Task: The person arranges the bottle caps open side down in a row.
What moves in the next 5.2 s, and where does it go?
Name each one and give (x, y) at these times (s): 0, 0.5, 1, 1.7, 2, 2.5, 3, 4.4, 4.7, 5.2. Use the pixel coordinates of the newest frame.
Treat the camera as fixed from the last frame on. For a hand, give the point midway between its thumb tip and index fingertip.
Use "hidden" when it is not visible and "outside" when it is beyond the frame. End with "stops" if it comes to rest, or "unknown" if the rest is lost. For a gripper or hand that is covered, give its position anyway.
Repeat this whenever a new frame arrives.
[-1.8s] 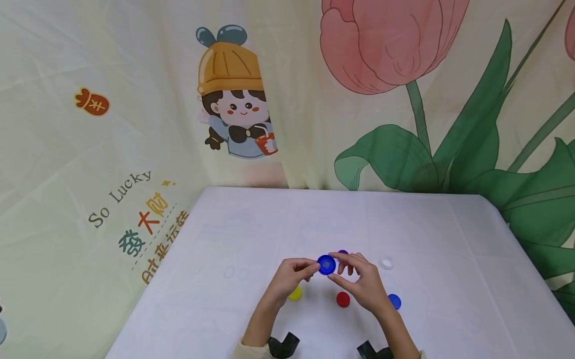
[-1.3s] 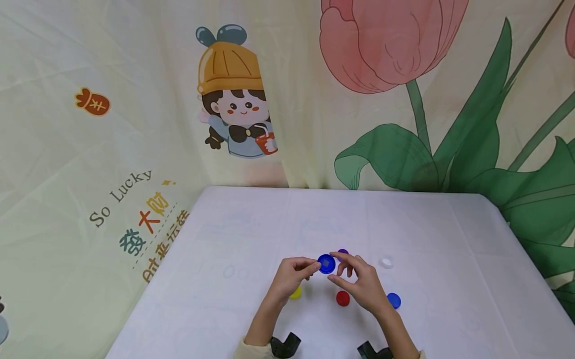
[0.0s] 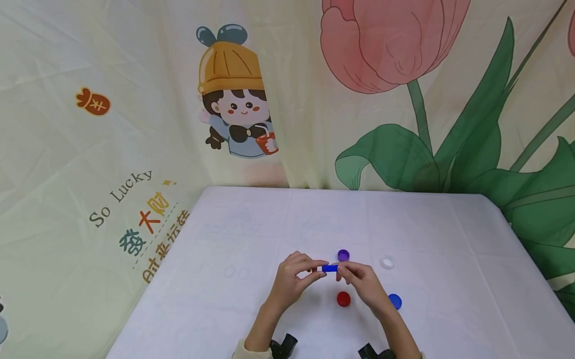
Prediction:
dark blue bottle cap: (330, 268) (330, 267) (330, 265) (312, 245) (303, 241) (301, 249) stops
left hand: (310, 267) (311, 265) (311, 264) (293, 247) (285, 243) (283, 250) (283, 254) (324, 254) stops
right hand: (319, 265) (319, 264) (318, 263) (301, 245) (292, 240) (290, 248) (290, 252) (331, 254) stops

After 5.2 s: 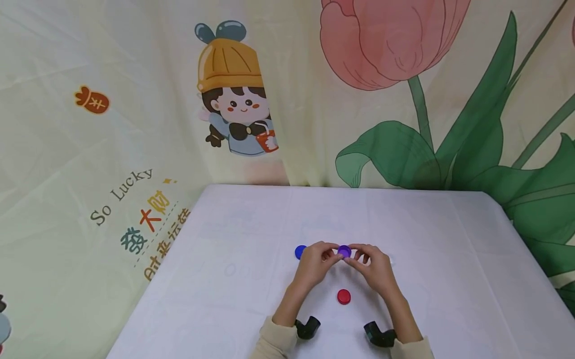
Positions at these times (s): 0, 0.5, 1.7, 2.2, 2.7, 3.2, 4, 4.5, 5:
purple bottle cap: (344, 251) (345, 255) (341, 260) (342, 259) (342, 263) (344, 260) (345, 245) (344, 253) (343, 255)
left hand: (325, 250) (326, 255) (322, 259) (323, 258) (325, 262) (325, 258) (327, 247) (326, 253) (325, 254)

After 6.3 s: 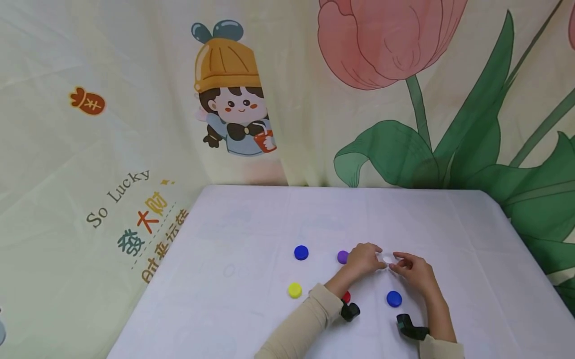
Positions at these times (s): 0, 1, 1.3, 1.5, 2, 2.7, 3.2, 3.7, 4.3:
white bottle cap: (387, 259) (381, 256) (377, 258) (373, 260) (370, 262) (368, 258) (368, 259) (369, 262) (374, 256)
left hand: (367, 256) (359, 255) (355, 257) (352, 260) (348, 262) (348, 258) (348, 257) (350, 262) (356, 256)
right hand: (376, 257) (365, 255) (361, 257) (358, 259) (354, 260) (356, 263) (359, 260) (356, 262) (363, 257)

